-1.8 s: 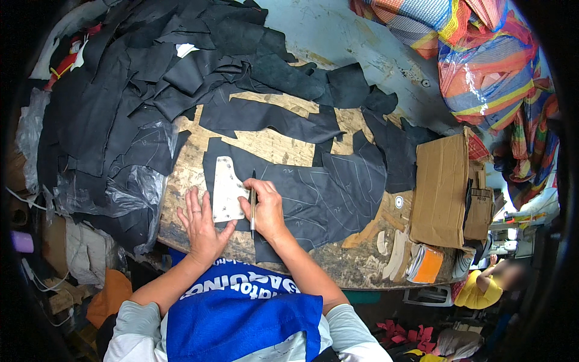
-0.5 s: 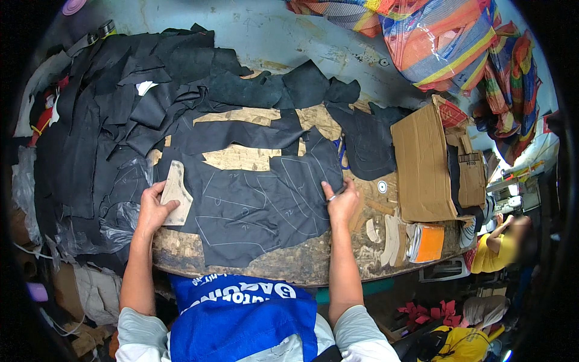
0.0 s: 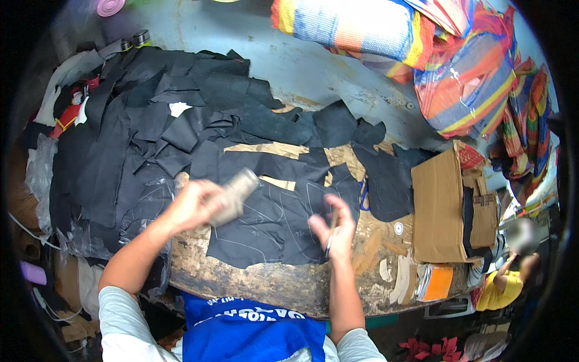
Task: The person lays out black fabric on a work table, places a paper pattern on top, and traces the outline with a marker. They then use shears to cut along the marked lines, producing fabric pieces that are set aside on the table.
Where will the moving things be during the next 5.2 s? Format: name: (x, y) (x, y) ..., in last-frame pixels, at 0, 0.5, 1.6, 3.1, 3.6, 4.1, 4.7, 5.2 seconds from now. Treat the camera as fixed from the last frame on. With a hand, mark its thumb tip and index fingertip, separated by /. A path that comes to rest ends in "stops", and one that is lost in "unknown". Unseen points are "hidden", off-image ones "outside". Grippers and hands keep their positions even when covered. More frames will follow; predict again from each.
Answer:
white paper pattern template: (233, 196) (319, 231) (321, 228) stops
marking pen: (329, 243) (340, 253) (336, 248) (341, 306) (336, 309) (398, 186) (304, 231) (304, 232)
black fabric piece with long tail: (276, 125) (276, 125) (277, 149) (230, 240) (232, 239) (277, 107) (272, 110) (272, 110)
left hand: (222, 203)/(222, 196) (210, 136)/(197, 104) (246, 104)/(260, 114) (187, 230)/(203, 230) (190, 236)/(200, 240) (242, 109)/(242, 98) (217, 96)/(198, 98) (171, 52)/(170, 59)
right hand: (313, 219)/(329, 202) (333, 234)/(351, 222) (335, 234)/(355, 224) (317, 308)/(332, 288) (317, 295)/(322, 292) (389, 148)/(388, 145) (294, 221)/(301, 211) (295, 221)/(301, 212)

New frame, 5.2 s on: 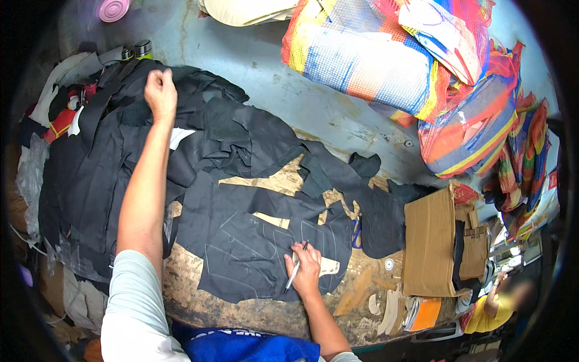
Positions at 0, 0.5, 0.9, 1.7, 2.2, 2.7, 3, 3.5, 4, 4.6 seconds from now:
white paper pattern template: (327, 266) (327, 266) (327, 266) (327, 266) (310, 264) (261, 292) (253, 288) (259, 284) stops
marking pen: (296, 268) (306, 275) (291, 282) (287, 309) (324, 270) (288, 284) (272, 278) (292, 285) (290, 283) (329, 278)
small black fabric scrap: hidden (262, 263) (261, 265) (258, 307) (259, 306) (260, 315) stops
left hand: (172, 72)/(170, 79) (235, 268)/(224, 251) (232, 261)/(224, 251) (228, 303)/(226, 281) (228, 309)/(234, 270) (229, 309)/(224, 275) (233, 288)/(221, 277) (233, 282)/(228, 272) (235, 282)/(230, 271) (280, 330)/(279, 293)
right hand: (287, 256)/(294, 248) (288, 263)/(306, 250) (275, 266)/(288, 258) (277, 308)/(289, 294) (320, 270)/(330, 256) (283, 277)/(279, 265) (275, 268)/(274, 260) (288, 277)/(295, 270) (286, 275)/(295, 270) (314, 259)/(309, 253)

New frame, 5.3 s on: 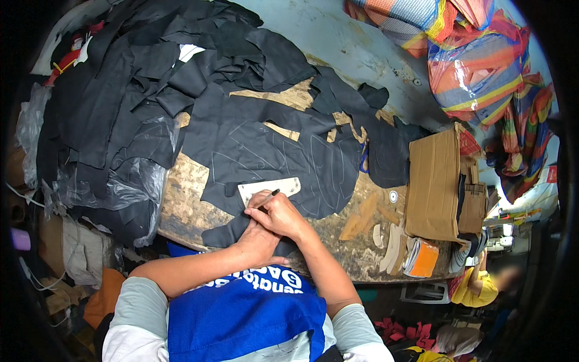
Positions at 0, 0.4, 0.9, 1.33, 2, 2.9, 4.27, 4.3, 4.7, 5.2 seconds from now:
white paper pattern template: (267, 189) (283, 187) (270, 190) (247, 176) (217, 162) (224, 116) stops
marking pen: (266, 199) (254, 179) (328, 175) (304, 235) (336, 238) (290, 160) (368, 181) (369, 178) (375, 192) (368, 203)
large black fabric sheet with traced outlines: (271, 161) (271, 161) (271, 161) (271, 161) (271, 161) (271, 161) (328, 129) (328, 125) (340, 118) (321, 115)
small black fabric scrap: (231, 232) (231, 232) (231, 232) (262, 220) (277, 214) (269, 185) (285, 222) (286, 219) (293, 226) (275, 231)
left hand: (286, 263)/(282, 223) (285, 262)/(279, 219) (278, 226)/(272, 188) (245, 187)/(244, 175) (207, 174)/(219, 155) (233, 163)/(210, 136) (246, 154)/(256, 126) (246, 150)/(252, 126) (269, 190)/(254, 122) (234, 162)/(232, 129)
right hand: (248, 212)/(252, 209) (238, 183)/(241, 182) (307, 171)/(306, 172) (282, 215)/(291, 214) (300, 242)/(321, 225) (273, 157)/(291, 142) (332, 156)/(355, 152) (333, 156)/(356, 152) (333, 168)/(358, 161) (326, 200)/(348, 181)

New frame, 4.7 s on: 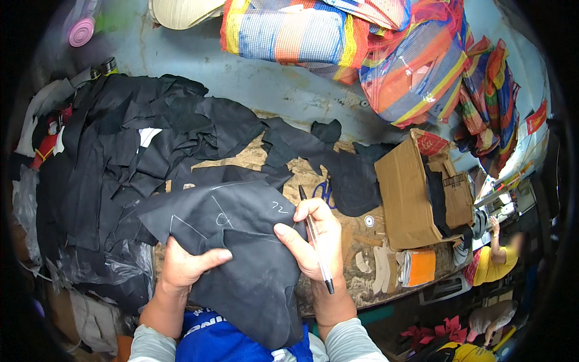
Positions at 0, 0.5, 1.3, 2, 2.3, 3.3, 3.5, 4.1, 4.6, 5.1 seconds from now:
marking pen: (316, 241) (315, 250) (321, 193) (321, 207) (325, 187) (252, 247) (271, 241) (314, 236) (313, 240) (319, 182)
large black fabric sheet with traced outlines: (240, 206) (219, 212) (222, 218) (225, 232) (229, 238) (229, 238) (229, 238) (245, 245) (238, 241) (234, 243)
small black fabric scrap: (253, 282) (242, 288) (268, 261) (253, 264) hidden hidden hidden hidden hidden hidden
rounded black fabric scrap: hidden hidden (383, 210) (284, 202) (301, 169) (296, 181) (296, 181) (296, 181) (296, 181) (308, 153)
left hand: (223, 259)/(204, 203) (194, 240)/(188, 213) (229, 257)/(216, 239) (185, 267)/(186, 255) (174, 269)/(174, 255) (183, 266)/(182, 256) (181, 263)/(181, 253) (175, 258)/(174, 248) (159, 241)/(156, 226) (179, 204)/(171, 195)
right hand: (272, 230)/(294, 218) (275, 256)/(291, 236) (305, 205)/(316, 188) (298, 190)/(310, 186) (315, 177)/(327, 177) (230, 245)/(235, 244) (247, 238)/(248, 240) (305, 218)/(304, 213) (305, 214)/(309, 207) (319, 162)/(317, 157)

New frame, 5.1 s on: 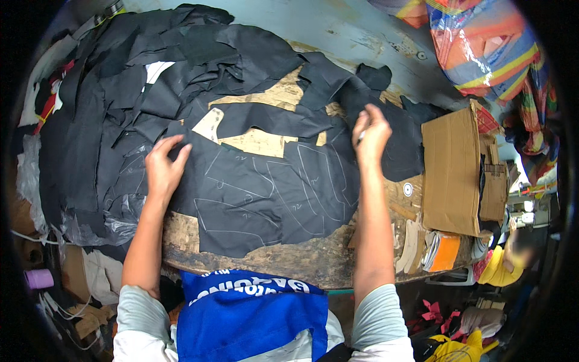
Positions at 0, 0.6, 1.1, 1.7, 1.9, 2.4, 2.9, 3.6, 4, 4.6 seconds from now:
white paper pattern template: (208, 125) (198, 76) (307, 168) (307, 169) (306, 168) (305, 170) stops
marking pen: (363, 134) (298, 134) (338, 188) (330, 201) (330, 200) (330, 201) (297, 220) (364, 239) (364, 239) (363, 142)
fan-shaped black fabric piece: hidden hidden hidden (101, 149) (97, 144) (88, 62) (201, 216) (258, 220) (261, 223) (284, 89)
left hand: (190, 148)/(182, 138) (198, 87)/(194, 79) (172, 115)/(163, 101) (94, 156)/(96, 144) (120, 146)/(105, 133) (52, 74)/(65, 74) (177, 161)/(186, 178) (201, 213)/(208, 178) (211, 224)/(224, 191) (122, 153)/(102, 126)
right hand: (366, 111)/(365, 105) (269, 120)/(281, 101) (320, 168)/(327, 159) (324, 175)/(328, 169) (324, 176)/(328, 170) (322, 175)/(327, 170) (299, 218)/(252, 196) (330, 216)/(334, 207) (331, 221)/(335, 212) (346, 120)/(353, 117)

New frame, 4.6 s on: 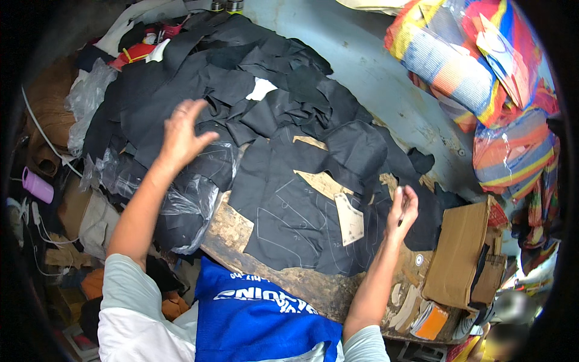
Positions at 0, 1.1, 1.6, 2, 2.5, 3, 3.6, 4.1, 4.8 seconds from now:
marking pen: (402, 210) (304, 235) (337, 276) (339, 281) (317, 267) (313, 267) (314, 269) (314, 265) (385, 281)
broad oval black fabric piece: (167, 118) (271, 221) (274, 244) (272, 249) (187, 134) (166, 138) (166, 138) hidden hidden
long curved black fabric piece: hidden hidden hidden hidden (184, 48) (184, 48) (193, 34) (283, 44) (322, 238)
left hand: (208, 138)/(201, 105) (235, 242)/(224, 222) (216, 256)/(226, 230) (211, 257)/(225, 237) (144, 115)/(153, 92) (175, 93)/(174, 84) (176, 47)/(171, 48) outside (221, 230)/(227, 239)
right hand: (395, 190)/(400, 189) (294, 223)/(313, 213) (318, 244)/(331, 247) (319, 252)/(334, 254) (309, 241)/(314, 243) (307, 245)/(311, 247) (303, 248)/(309, 249) (304, 243)/(306, 245) (383, 265)/(358, 240)

